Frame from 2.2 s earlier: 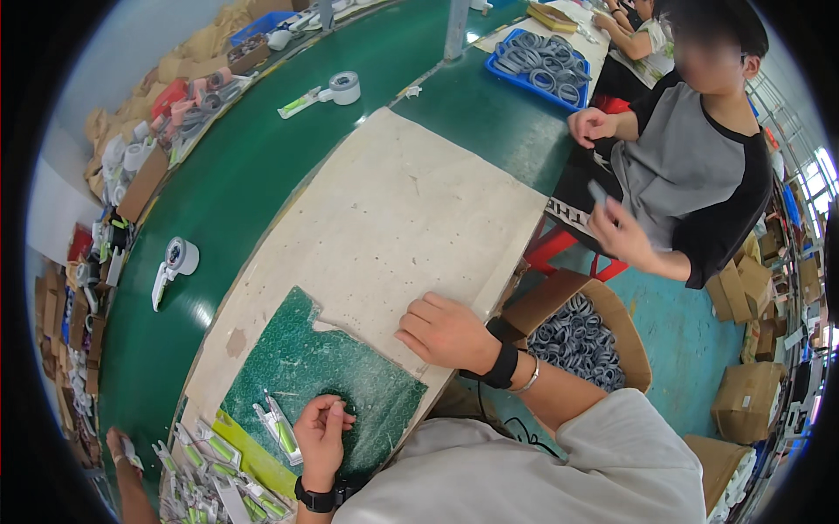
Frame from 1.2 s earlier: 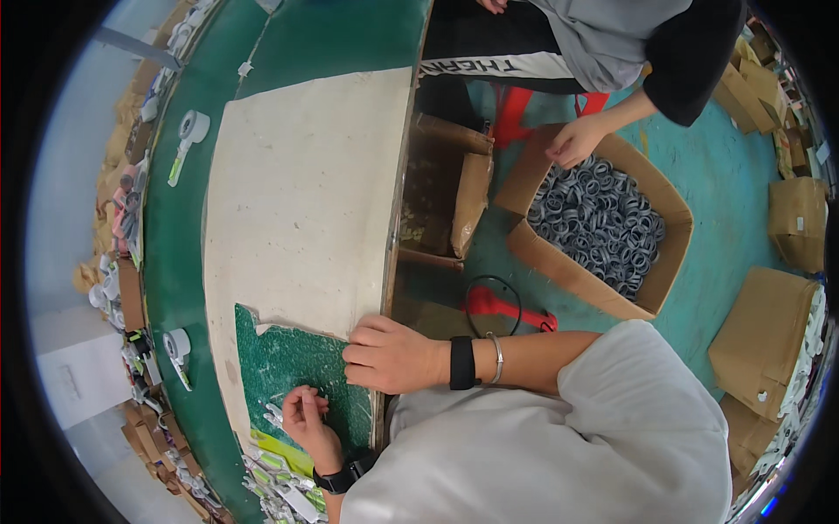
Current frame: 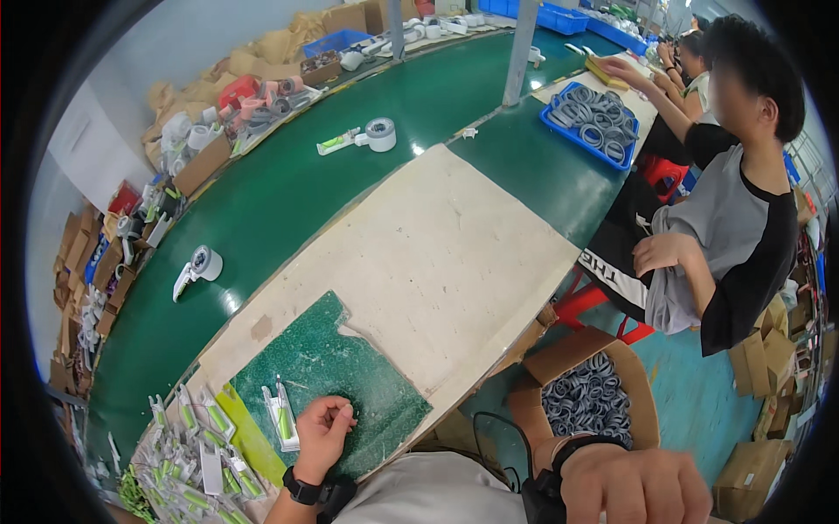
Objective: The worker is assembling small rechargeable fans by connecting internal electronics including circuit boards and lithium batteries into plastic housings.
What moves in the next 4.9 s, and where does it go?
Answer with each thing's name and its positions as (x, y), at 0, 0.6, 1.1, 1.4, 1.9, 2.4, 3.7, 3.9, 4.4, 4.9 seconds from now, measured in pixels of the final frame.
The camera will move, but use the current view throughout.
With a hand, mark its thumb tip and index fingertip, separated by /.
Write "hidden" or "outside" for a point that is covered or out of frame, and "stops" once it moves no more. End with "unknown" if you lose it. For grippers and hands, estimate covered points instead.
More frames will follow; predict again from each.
round white and grey fan head: (380, 135) (380, 135) (380, 135) (378, 143) (355, 135) (320, 327) (320, 314) (323, 312) (324, 314) (308, 347)
white handle housing with green battery: (337, 143) (337, 143) (337, 143) (337, 143) (316, 171) (319, 412) (307, 411) (305, 412) (309, 409) (287, 423)
left hand: (348, 408)/(347, 404) (359, 413)/(357, 408) (362, 414)/(360, 408) (361, 418)/(362, 412) (362, 407)/(367, 399) (262, 391)/(279, 376) (253, 387)/(282, 382) (252, 385)/(282, 383) (260, 387)/(283, 382) (249, 404)/(268, 395)
right hand: outside outside (373, 250)/(375, 232) (369, 156)/(386, 131) (331, 156)/(330, 126) (312, 380)/(257, 321) (301, 361)/(274, 301) (300, 360)/(279, 298) (304, 362)/(280, 301) (293, 395)/(243, 328)

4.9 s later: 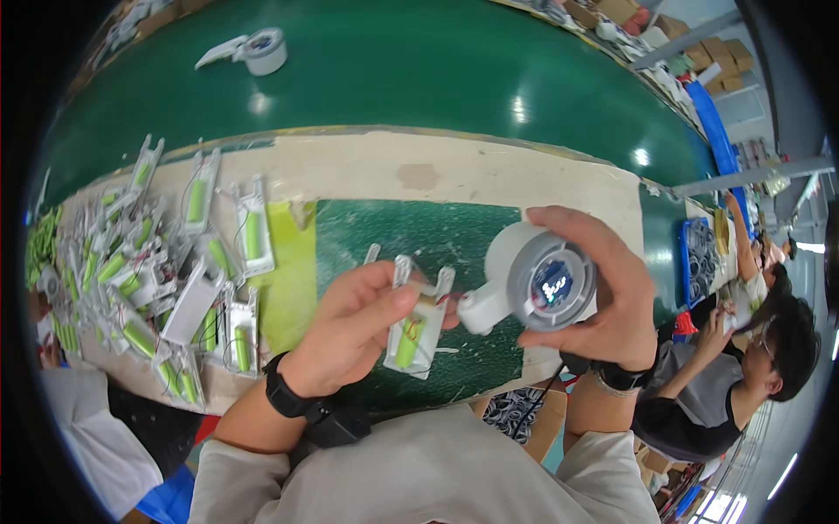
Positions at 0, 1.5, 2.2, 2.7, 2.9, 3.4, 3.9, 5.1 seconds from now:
round white and grey fan head: (540, 276) (570, 308) (556, 307) (527, 241) (520, 236) (486, 240) (468, 224) (473, 250)
white handle housing with green battery: (416, 327) (404, 332) (402, 332) (420, 303) (420, 286) (418, 276) (420, 276) (439, 261)
left hand: (413, 289)/(435, 287) (391, 297)/(419, 285) (385, 293)/(420, 283) (390, 253)/(445, 268) (384, 247)/(433, 250) (382, 244)/(429, 242) (404, 258)/(432, 246) (420, 256)/(443, 252)
right hand: (522, 330)/(546, 218) (509, 378)/(553, 265) (511, 376)/(550, 264) (520, 298)/(551, 193) (510, 287)/(538, 192) (500, 270)/(497, 203) (433, 270)/(434, 248) (472, 291)/(482, 221)

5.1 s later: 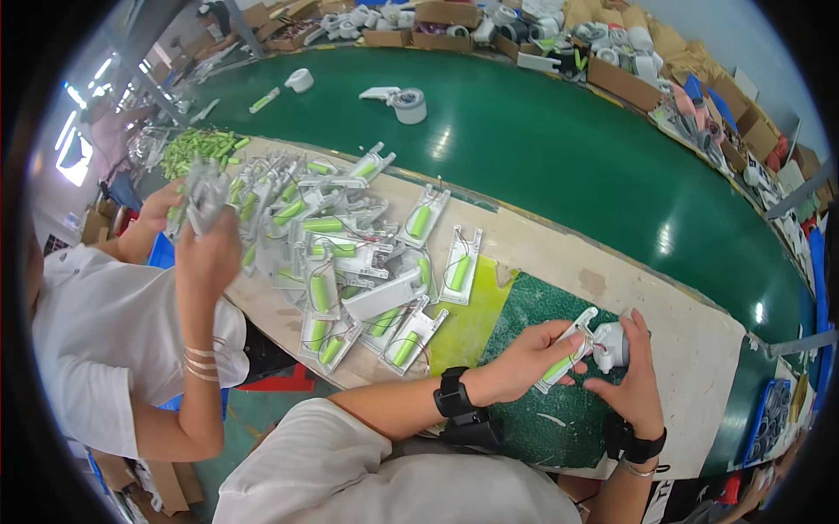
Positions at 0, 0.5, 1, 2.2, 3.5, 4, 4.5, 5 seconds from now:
round white and grey fan head: (612, 345) (620, 224) (605, 149) (570, 129) (468, 101) stops
white handle housing with green battery: (565, 354) (566, 258) (487, 120) stops
left hand: (577, 336)/(590, 340) (555, 287)/(564, 256) (559, 338)/(574, 320) (588, 366)/(588, 366) (592, 373)/(592, 370) stops
right hand: (595, 378)/(623, 327) (639, 253)/(639, 205) (601, 177)/(609, 145) (569, 174)/(566, 150) (575, 169)/(574, 143) (574, 167)/(571, 136) unknown

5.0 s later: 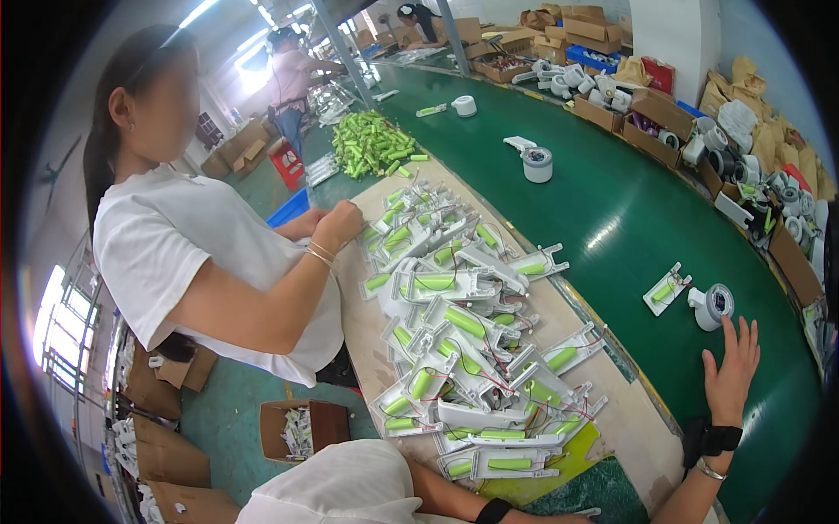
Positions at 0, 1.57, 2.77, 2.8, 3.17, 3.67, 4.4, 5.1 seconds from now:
left hand: outside outside (379, 357)/(382, 352) (378, 359)/(381, 354) (390, 371)/(390, 365) outside outside outside

